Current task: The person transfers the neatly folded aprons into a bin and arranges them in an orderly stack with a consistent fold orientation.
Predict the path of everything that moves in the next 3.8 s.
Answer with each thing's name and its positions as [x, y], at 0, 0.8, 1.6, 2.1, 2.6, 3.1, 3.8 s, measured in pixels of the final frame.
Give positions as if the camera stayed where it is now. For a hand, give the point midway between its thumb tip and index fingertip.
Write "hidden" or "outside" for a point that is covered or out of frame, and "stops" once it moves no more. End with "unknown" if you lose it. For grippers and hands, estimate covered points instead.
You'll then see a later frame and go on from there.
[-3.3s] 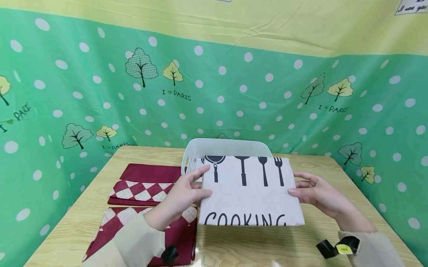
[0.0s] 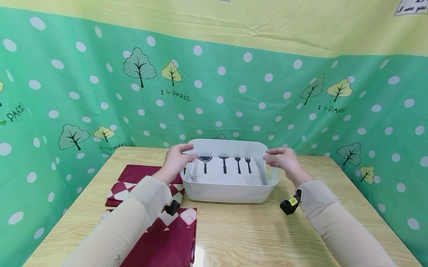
left hand: [192, 149] [192, 145] [194, 148] [184, 154] [177, 163] [174, 176] [166, 184]
right hand: [263, 155] [258, 150] [253, 149] [248, 157] [241, 167] [233, 175] [220, 183]

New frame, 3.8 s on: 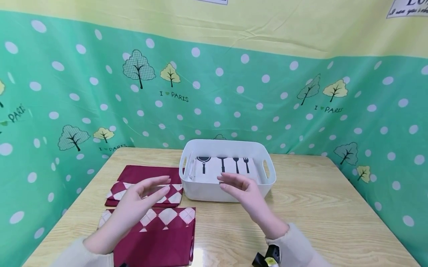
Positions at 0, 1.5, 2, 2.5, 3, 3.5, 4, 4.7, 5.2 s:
left hand: [165, 183] [150, 201] [146, 206] [141, 208] [137, 210] [132, 214] [126, 214] [117, 213] [111, 213]
right hand: [218, 181] [204, 201] [201, 207] [198, 212] [195, 217] [194, 221] [193, 223] stops

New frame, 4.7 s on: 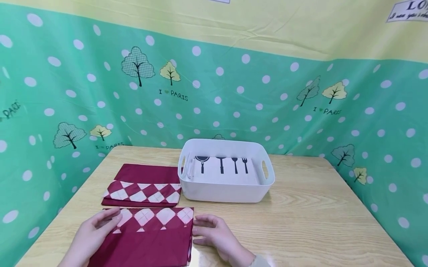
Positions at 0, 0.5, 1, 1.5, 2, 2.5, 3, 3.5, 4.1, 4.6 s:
maroon folded apron with white diamonds: [141, 237] [141, 237] [141, 237] [141, 237] [149, 238] [153, 240] [156, 239] [158, 235] [163, 229] [166, 226]
left hand: [114, 213] [109, 213] [101, 214] [96, 214] [101, 222] unknown
right hand: [190, 226] [190, 226] [191, 227] [192, 226] [190, 228] [190, 232] [192, 231] [197, 225] [204, 217] [209, 213]

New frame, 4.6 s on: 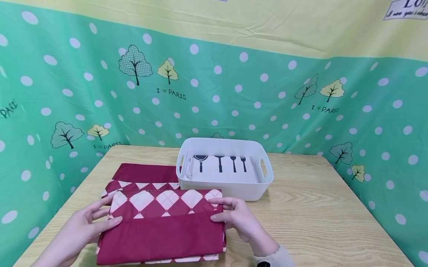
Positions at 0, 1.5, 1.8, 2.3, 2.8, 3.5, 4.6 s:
maroon folded apron with white diamonds: [165, 225] [177, 213] [181, 212] [185, 208] [190, 203] [201, 197] [212, 182]
left hand: [111, 209] [122, 195] [125, 194] [130, 190] [134, 184] [148, 176] [157, 167]
right hand: [207, 212] [221, 199] [224, 196] [228, 192] [233, 189] [244, 183] [251, 169]

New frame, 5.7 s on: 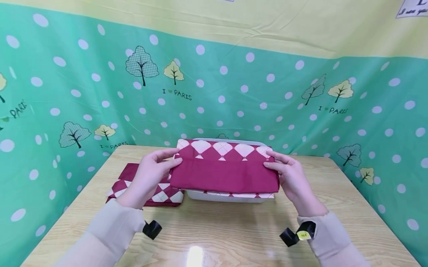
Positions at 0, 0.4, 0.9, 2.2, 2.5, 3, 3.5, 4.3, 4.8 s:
maroon folded apron with white diamonds: [225, 168] [227, 162] [228, 160] [230, 161] [231, 162] [230, 163] [230, 165] [229, 172] [229, 172]
left hand: [176, 154] [178, 153] [181, 151] [187, 153] [188, 154] [187, 155] [187, 153] [188, 151] [185, 153]
right hand: [263, 157] [267, 152] [271, 151] [268, 155] [267, 156] [265, 157] [265, 157] [265, 154] [259, 152]

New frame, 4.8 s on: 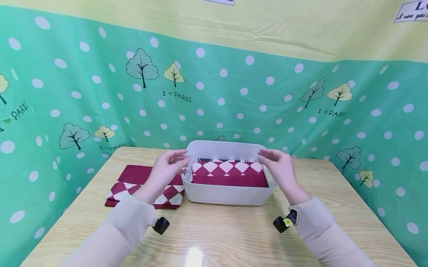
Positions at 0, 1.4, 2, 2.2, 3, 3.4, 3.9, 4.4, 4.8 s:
left hand: [185, 155] [173, 173] [167, 180] [164, 181] [149, 188] [143, 187] [135, 185] [134, 183] [136, 187]
right hand: [258, 154] [226, 176] [213, 186] [211, 187] [198, 194] [194, 196] [187, 197] stops

